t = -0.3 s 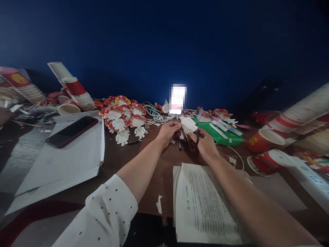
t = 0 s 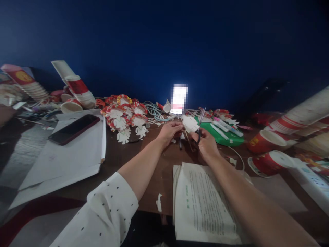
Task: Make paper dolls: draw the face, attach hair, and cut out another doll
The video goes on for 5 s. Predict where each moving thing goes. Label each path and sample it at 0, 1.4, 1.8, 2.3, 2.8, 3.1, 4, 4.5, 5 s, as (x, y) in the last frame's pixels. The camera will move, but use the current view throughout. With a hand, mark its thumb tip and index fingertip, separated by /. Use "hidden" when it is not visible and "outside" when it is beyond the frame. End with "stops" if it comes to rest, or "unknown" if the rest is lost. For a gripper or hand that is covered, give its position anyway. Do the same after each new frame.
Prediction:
white paper doll cutout: (191, 123) (187, 121) (191, 122) (191, 122) (190, 121) (182, 116) (184, 116) (188, 116) (189, 117)
black-handled scissors: (199, 128) (201, 127) (202, 127) (203, 127) (201, 128) (196, 128) (188, 132) stops
right hand: (190, 132)/(190, 130) (191, 130)/(193, 126) (192, 130)/(193, 128) (192, 130)/(194, 128) (192, 130)/(192, 128) (190, 130)/(188, 130) (183, 136)/(182, 137) stops

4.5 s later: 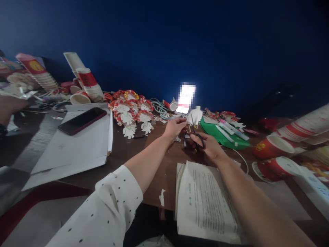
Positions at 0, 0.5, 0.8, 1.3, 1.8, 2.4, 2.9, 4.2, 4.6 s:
left hand: (188, 122)/(188, 120) (189, 122)/(188, 120) (189, 123)/(188, 121) (190, 122)/(187, 121) (189, 122)/(187, 121) (190, 122)/(187, 123) (191, 122)/(189, 125) (191, 123)/(190, 127) (191, 123)/(191, 127)
right hand: (191, 135)/(188, 137) (190, 135)/(188, 137) (190, 135)/(188, 140) (191, 134)/(193, 143) stops

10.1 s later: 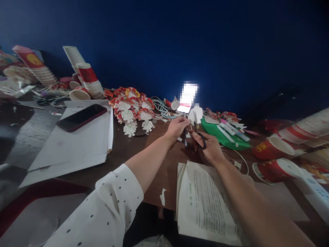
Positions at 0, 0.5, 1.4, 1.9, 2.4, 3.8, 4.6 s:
white paper doll cutout: (195, 115) (195, 115) (196, 115) (197, 114) (199, 116) (198, 123) (198, 122)

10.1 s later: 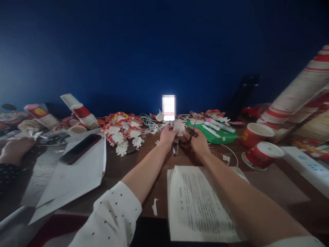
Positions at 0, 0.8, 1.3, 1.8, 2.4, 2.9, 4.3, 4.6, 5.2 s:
white paper doll cutout: (179, 127) (173, 125) (166, 121) (167, 121) (182, 130) (188, 125) (181, 130) (177, 127) (169, 122)
black-handled scissors: (192, 131) (189, 132) (178, 137) (180, 137) (190, 131) (195, 128) (193, 132) (193, 131) (181, 136)
left hand: (179, 129)/(177, 127) (171, 129)/(169, 129) (166, 126)/(165, 125) (166, 126)/(165, 125) (177, 132)/(176, 133) (179, 133)/(179, 133) (176, 131)/(176, 132) (173, 129)/(172, 130) (168, 126)/(167, 127)
right hand: (183, 131)/(186, 127) (180, 133)/(184, 133) (172, 140)/(175, 141) (174, 139)/(177, 140) (181, 134)/(185, 129) (188, 130)/(192, 126) (184, 133)/(187, 130) (185, 132)/(188, 129) (177, 136)/(178, 138)

